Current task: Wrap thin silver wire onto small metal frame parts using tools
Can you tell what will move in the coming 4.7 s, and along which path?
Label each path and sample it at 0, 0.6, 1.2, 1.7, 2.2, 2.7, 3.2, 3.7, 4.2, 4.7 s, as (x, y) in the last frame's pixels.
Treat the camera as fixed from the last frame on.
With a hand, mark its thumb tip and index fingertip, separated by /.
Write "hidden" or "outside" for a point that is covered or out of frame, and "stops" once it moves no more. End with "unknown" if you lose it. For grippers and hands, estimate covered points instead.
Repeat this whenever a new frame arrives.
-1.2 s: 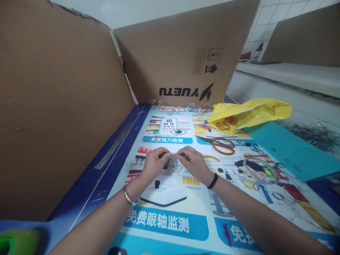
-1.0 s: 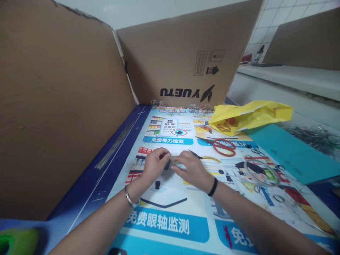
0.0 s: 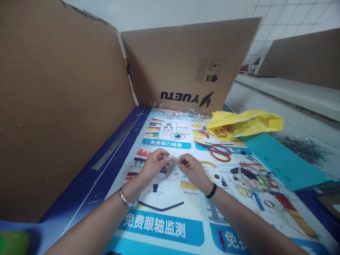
small silver metal frame with thin wire: (173, 167) (174, 166) (175, 166) (176, 167) (177, 167) (175, 167) (173, 167) (175, 163) stops
left hand: (172, 159)/(169, 156) (170, 158)/(168, 158) (171, 159)/(170, 160) (171, 159)/(169, 160) (171, 158)/(169, 159) (171, 159)/(170, 158) (172, 160)/(170, 159) (168, 156)/(166, 154) (165, 153)/(163, 152) (168, 155)/(165, 154)
right hand: (181, 165)/(178, 163) (181, 163)/(180, 159) (182, 159)/(182, 157) (184, 157)/(183, 155) (186, 155)/(184, 153) (186, 161)/(178, 160) (182, 167)/(172, 162) (189, 154)/(186, 152) (187, 154)/(185, 154) (185, 155)/(183, 155)

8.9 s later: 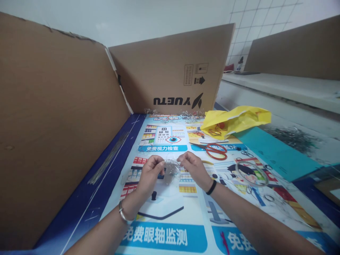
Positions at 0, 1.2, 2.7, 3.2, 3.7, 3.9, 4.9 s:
right hand: (180, 158)/(183, 163) (181, 161)/(180, 156) stops

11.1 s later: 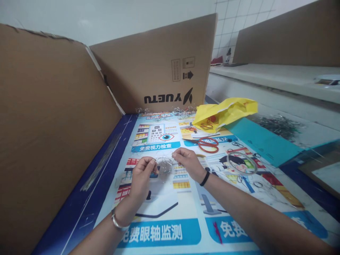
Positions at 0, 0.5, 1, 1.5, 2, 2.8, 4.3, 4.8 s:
small silver metal frame with thin wire: (165, 166) (165, 166) (165, 166) (164, 166) (165, 166) (163, 168) (168, 192) (173, 215)
left hand: (154, 161)/(155, 163) (155, 161)/(155, 164) (155, 161)/(155, 163) (155, 161)/(155, 163) (155, 160)/(155, 163) (154, 160)/(154, 163) (159, 184)/(159, 186) (158, 208)/(160, 208)
right hand: (173, 154)/(176, 159) (172, 155)/(174, 158) (171, 156)/(173, 159) (171, 156)/(173, 159) (171, 156)/(172, 159) (173, 154)/(170, 155) (185, 162)/(187, 165) (184, 192)/(184, 196)

